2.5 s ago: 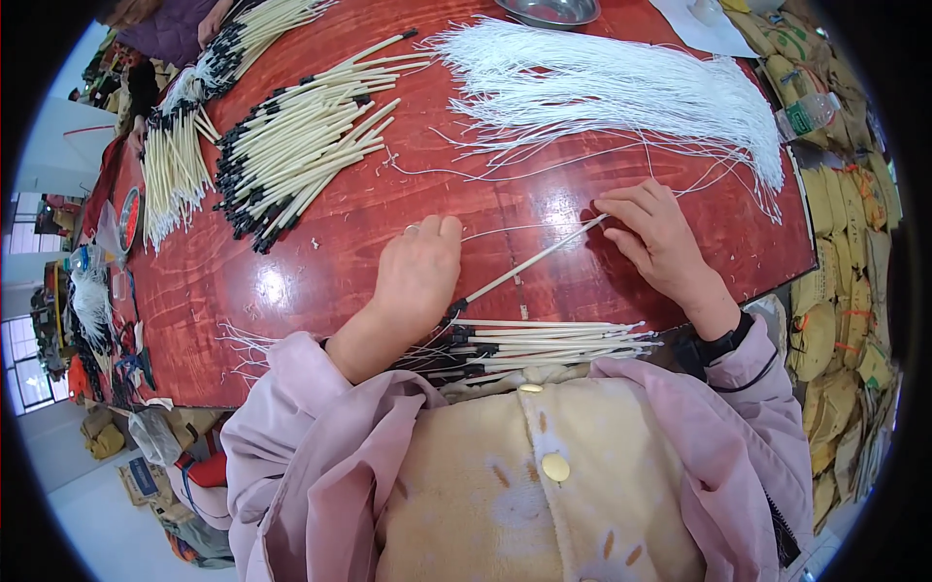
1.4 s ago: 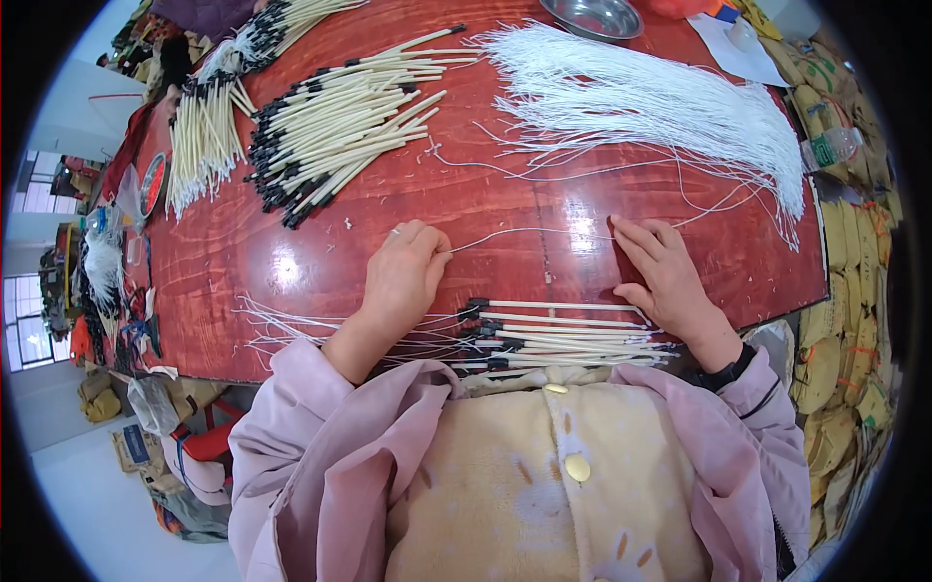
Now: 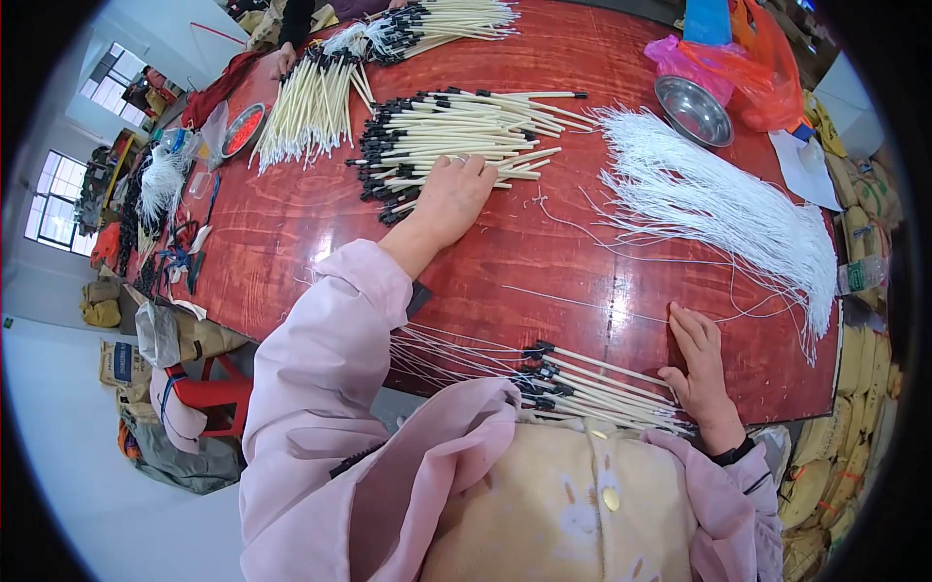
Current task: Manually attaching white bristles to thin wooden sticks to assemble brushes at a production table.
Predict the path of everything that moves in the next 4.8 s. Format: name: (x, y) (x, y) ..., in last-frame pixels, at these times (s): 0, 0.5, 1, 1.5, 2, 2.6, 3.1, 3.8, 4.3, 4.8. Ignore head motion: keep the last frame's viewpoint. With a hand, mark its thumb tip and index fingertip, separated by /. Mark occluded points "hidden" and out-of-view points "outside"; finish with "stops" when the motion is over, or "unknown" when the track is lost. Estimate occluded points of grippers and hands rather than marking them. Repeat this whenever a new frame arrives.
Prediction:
black-tipped wooden stick: (454, 186) (420, 269) (426, 280) (431, 292) (558, 294) (583, 309) hidden hidden hidden hidden
thin white string: (619, 311) (619, 311) (610, 309) (615, 309) (642, 312) (514, 287) hidden hidden hidden hidden
thin white string: (641, 259) (641, 259) (641, 259) (641, 259) (641, 259) (641, 259) (641, 259) (635, 290) (621, 306) (621, 311)
left hand: (480, 185)/(484, 181) (460, 265)/(467, 258) unknown
right hand: (655, 374)/(674, 316) (652, 375)/(673, 317) (650, 376)/(671, 318) (649, 382)/(672, 317) (628, 356)/(650, 283) (642, 331)/(650, 331) (658, 398)/(665, 357) (657, 359)/(679, 291) (659, 379)/(680, 311) (660, 381)/(678, 315)

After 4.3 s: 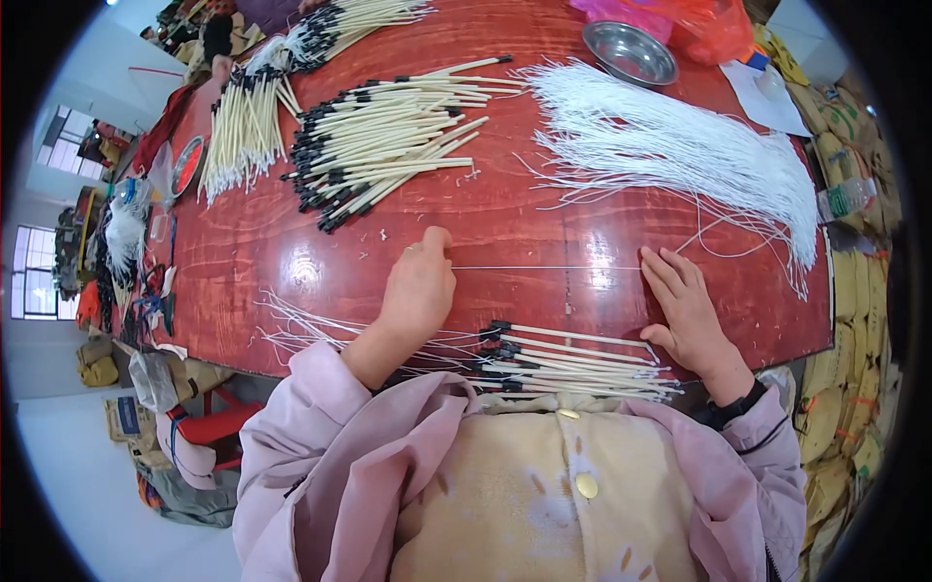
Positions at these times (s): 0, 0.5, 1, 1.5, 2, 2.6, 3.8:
black-tipped wooden stick: hidden hidden (383, 171) (357, 297) (364, 292) (502, 269) hidden
left hand: (443, 260)/(439, 242) (430, 209)/(425, 196) (413, 176)/(419, 163) (405, 284)/(415, 270) (413, 283)/(423, 269) (572, 295)/(578, 279) (292, 289)/(280, 274)

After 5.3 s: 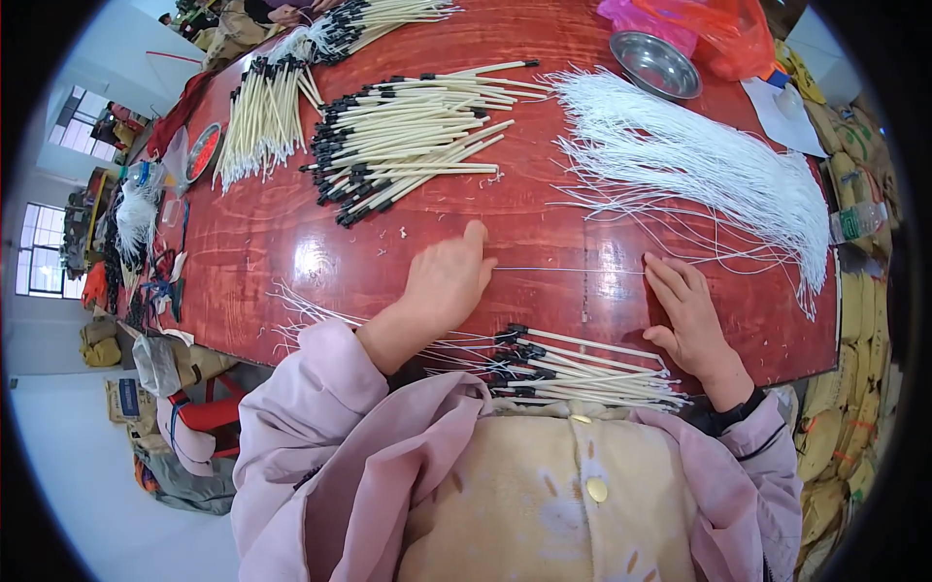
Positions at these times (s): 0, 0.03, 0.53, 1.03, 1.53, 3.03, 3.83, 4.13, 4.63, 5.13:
black-tipped wooden stick: hidden hidden hidden (425, 164) (394, 290) (457, 270) (528, 279) (535, 269) (504, 312) (505, 283)
thin white string: (604, 271) (603, 269) (605, 270) (605, 270) (597, 269) (609, 269) (594, 280) (593, 280) (388, 303) (388, 303)
left hand: (481, 255)/(475, 245) (479, 251)/(473, 241) (454, 172)/(458, 160) (447, 169)/(457, 152) (416, 285)/(420, 278) (479, 282)/(482, 274) (455, 291)/(449, 281) (431, 270)/(427, 265) (260, 308)/(248, 296) (446, 286)/(450, 273)
right hand: (639, 339)/(652, 270) (640, 339)/(652, 271) (640, 334)/(653, 268) (640, 332)/(651, 265) (638, 336)/(652, 269) (627, 347)/(644, 267) (604, 290)/(605, 275) (609, 282)/(616, 286) (671, 367)/(680, 355) (674, 319)/(680, 297)

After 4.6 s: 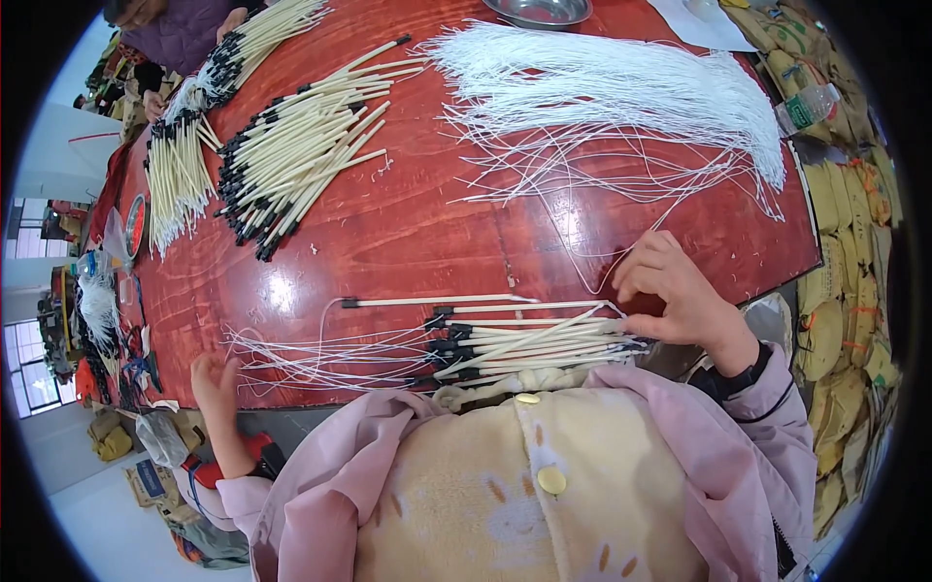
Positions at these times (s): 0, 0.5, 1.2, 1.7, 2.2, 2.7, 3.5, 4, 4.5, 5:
black-tipped wooden stick: (428, 300) (418, 272) hidden hidden hidden (490, 317) stops
black-tipped wooden stick: (323, 178) (323, 178) (323, 178) (323, 178) (323, 178) (323, 178) (323, 183) (300, 300) (301, 308) (417, 265)
thin white string: (585, 284) (592, 288) (598, 221) (548, 255) (529, 256) (514, 254) (507, 258) (505, 256) (510, 249) (514, 241)
left hand: (222, 358)/(209, 351) (369, 290)/(369, 276) (548, 213)/(554, 196) (501, 275)/(494, 267) (492, 284)/(484, 278) (389, 268)/(386, 276) (357, 167)/(352, 158) (330, 288)/(328, 283) (329, 297)/(327, 290) (464, 259)/(459, 256)
right hand: (626, 311)/(631, 296) (619, 258)/(618, 234) (620, 194)/(615, 171) (603, 242)/(589, 209) (582, 280)/(569, 202) (572, 321)/(557, 239) (578, 311)/(564, 242) (574, 311)/(559, 239) unknown

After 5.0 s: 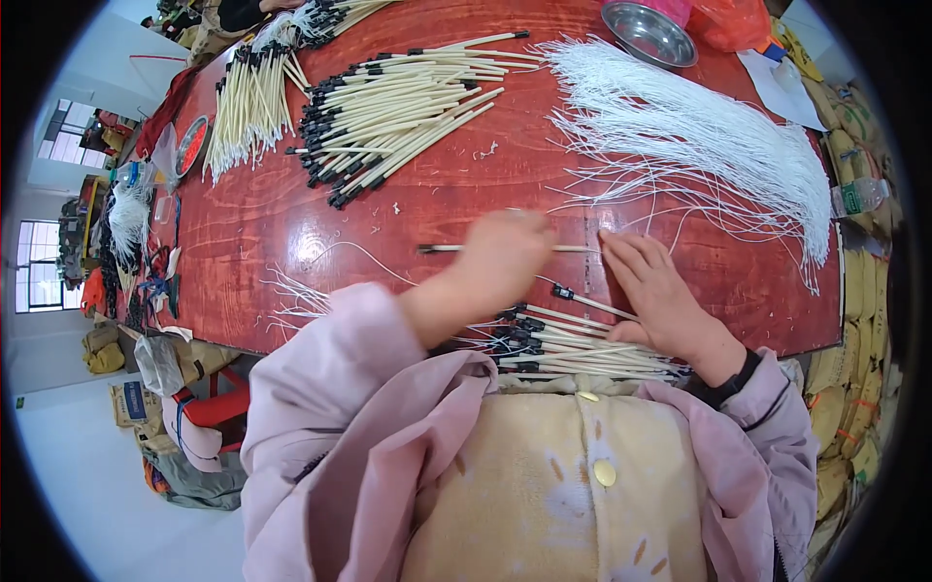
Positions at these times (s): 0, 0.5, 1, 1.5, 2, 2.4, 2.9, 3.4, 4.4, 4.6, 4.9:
black-tipped wooden stick: (502, 249) (517, 247) (571, 289) hidden hidden hidden hidden hidden hidden hidden hidden
black-tipped wooden stick: hidden hidden hidden hidden hidden hidden hidden hidden (298, 160) (330, 233) (335, 264)
thin white string: (594, 250) (586, 250) (449, 285) hidden hidden hidden hidden hidden hidden hidden hidden
thin white string: hidden hidden hidden (633, 261) (628, 231) (634, 214) (610, 235) (595, 239) (591, 243) stops
left hand: (542, 255)/(539, 250) (434, 257)/(426, 247) (250, 265)/(245, 264) (528, 262)/(531, 240) (593, 271)/(596, 254) (599, 264)/(607, 247) (456, 228)/(456, 233) (424, 237)/(416, 247) (365, 140)/(367, 131) (382, 213)/(388, 201) (389, 243)/(392, 233)
right hand: (602, 337)/(608, 250) (599, 266)/(592, 227) (639, 295)/(651, 295) (673, 298)/(676, 269) (649, 308)/(662, 239) (645, 307)/(657, 233) (642, 308)/(660, 234) (646, 305)/(663, 233) (641, 302)/(663, 233) stops

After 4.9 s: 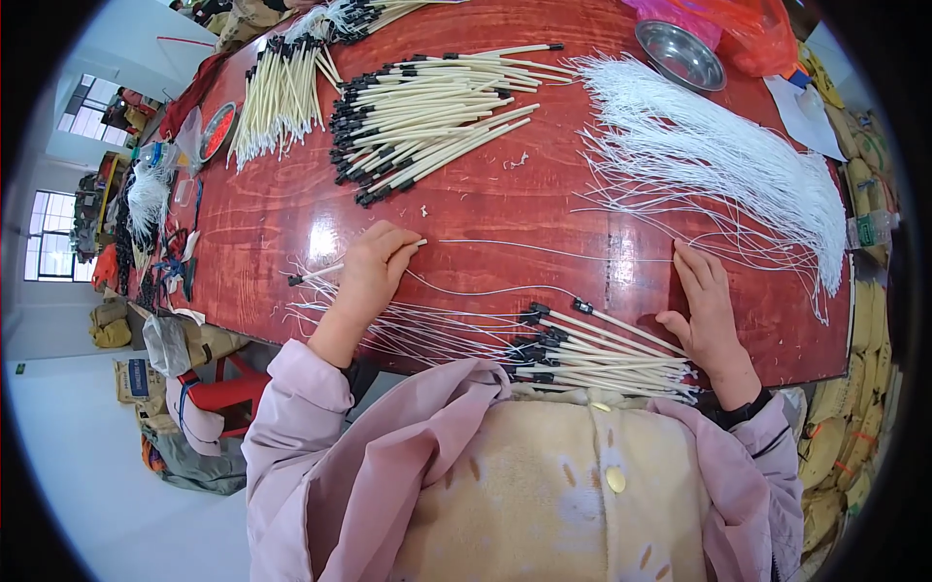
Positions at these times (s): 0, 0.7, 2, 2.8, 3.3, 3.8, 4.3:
black-tipped wooden stick: (357, 262) (371, 254) (573, 266) (537, 268) (545, 270) (553, 276) (553, 259)
thin white string: (604, 258) (610, 258) (678, 304) (632, 292) (647, 273) (642, 263) (653, 267)
left hand: (412, 245)/(416, 235) (427, 246)/(433, 234) (646, 310)/(650, 296) (603, 286)/(609, 272) (610, 280)/(616, 267) (623, 289)/(627, 273) (634, 284)/(633, 273)
right hand: (653, 317)/(680, 253) (651, 319)/(680, 252) (692, 307)/(694, 278) (639, 355)/(648, 287) (642, 351)/(656, 282) (624, 353)/(645, 283) (655, 297)/(663, 245)

